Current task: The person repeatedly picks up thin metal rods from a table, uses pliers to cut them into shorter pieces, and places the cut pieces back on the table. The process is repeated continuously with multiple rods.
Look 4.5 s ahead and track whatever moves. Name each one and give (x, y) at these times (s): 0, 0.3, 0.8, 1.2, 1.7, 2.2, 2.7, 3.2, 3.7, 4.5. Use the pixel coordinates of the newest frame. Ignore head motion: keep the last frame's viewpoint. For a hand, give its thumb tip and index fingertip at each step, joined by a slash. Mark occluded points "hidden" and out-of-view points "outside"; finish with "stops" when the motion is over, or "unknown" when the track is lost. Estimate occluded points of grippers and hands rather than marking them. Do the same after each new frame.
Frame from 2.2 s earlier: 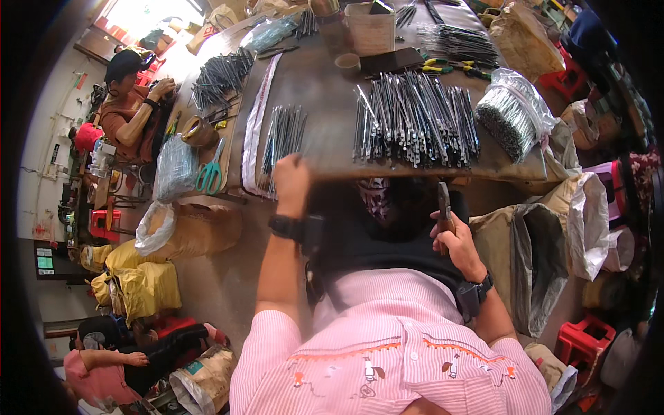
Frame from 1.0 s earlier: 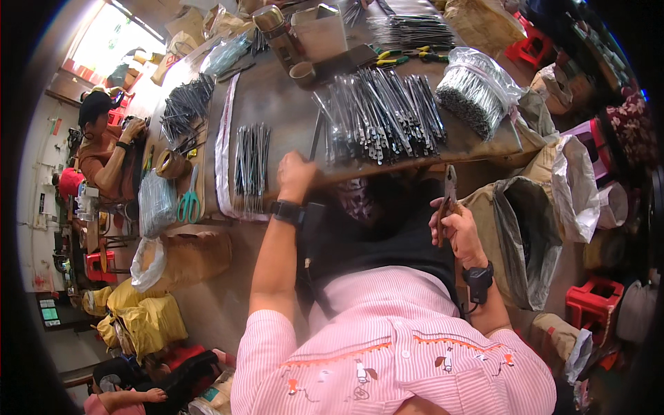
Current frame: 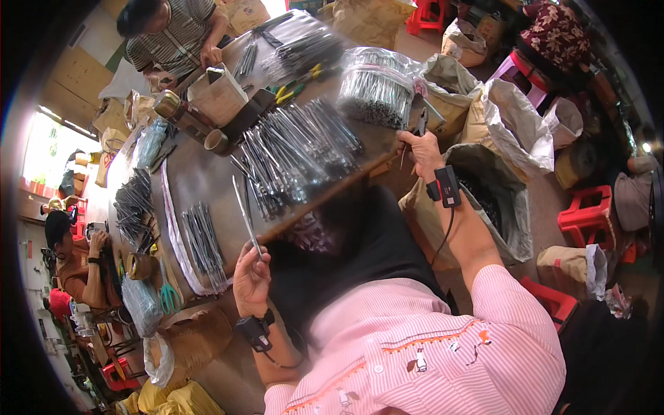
pliers with brown handles: (418, 132) (427, 130) (424, 114) (414, 149) (370, 201) (372, 195) (357, 212) (373, 210) (368, 224) (363, 232)
flat metal rod: (246, 216) (245, 221) (253, 221) (278, 224) (282, 207) (285, 218) (320, 213) (342, 226) (373, 244) (363, 233)
left hand: (252, 250)/(255, 237) (252, 255)/(255, 242) (266, 257)/(267, 243) (290, 261)/(289, 250) (330, 251)/(325, 243) (328, 257)/(324, 245) (336, 255)/(337, 248) (336, 243)/(336, 241) (333, 239)/(335, 227) (329, 241)/(330, 232)
right hand: (400, 132)/(405, 132) (409, 132)/(413, 129) (420, 104)/(418, 106) (401, 150)/(399, 148) (347, 215)/(350, 206) (350, 201)/(349, 191) (341, 221)/(341, 215) (363, 204)/(355, 212) (383, 253)/(359, 233) (378, 242)/(374, 236)

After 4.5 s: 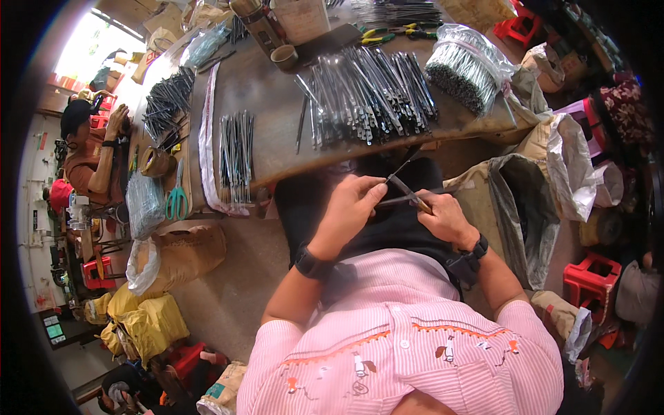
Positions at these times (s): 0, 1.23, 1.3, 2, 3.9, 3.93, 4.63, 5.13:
pliers with brown handles: (411, 196) (422, 173) (424, 172) (472, 155) (463, 143) (457, 143) (437, 160) (426, 157)
flat metal rod: hidden (309, 94) (310, 93) (304, 115) (367, 158) (369, 154) (326, 136) (317, 149)
thin metal wire rod: hidden hidden hidden hidden (450, 134) (445, 137) (419, 155) (407, 148)
left hand: (381, 192)/(383, 183) (319, 107)/(307, 114) (322, 105)/(313, 114) (296, 139)/(296, 137) (365, 199)/(367, 189) (369, 200)/(370, 190) (374, 196)/(369, 187) (361, 195)/(357, 186)
right hand: (423, 212)/(420, 205) (425, 198)/(407, 185) (427, 199)/(409, 186) (470, 163)/(459, 157) (453, 127)/(450, 129) (447, 131)/(446, 133) (408, 158)/(412, 155) (392, 157)/(396, 154)

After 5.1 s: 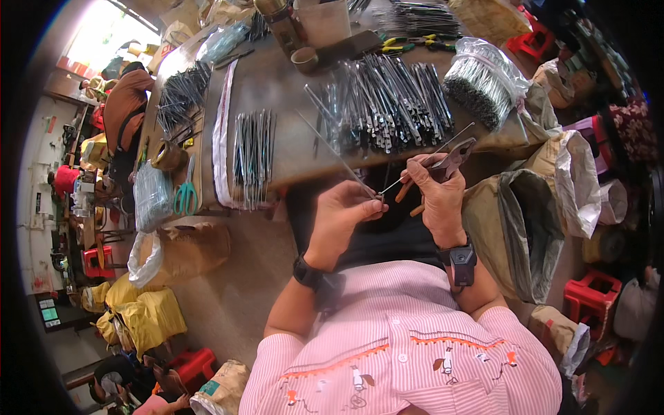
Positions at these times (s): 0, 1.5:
pliers with brown handles: (444, 169) (417, 181)
flat metal rod: (337, 154) (383, 174)
thin metal wire rod: (426, 159) (405, 184)
left hand: (378, 203)/(374, 194) (384, 204)/(387, 202)
right hand: (412, 167)/(415, 164) (400, 183)/(400, 179)

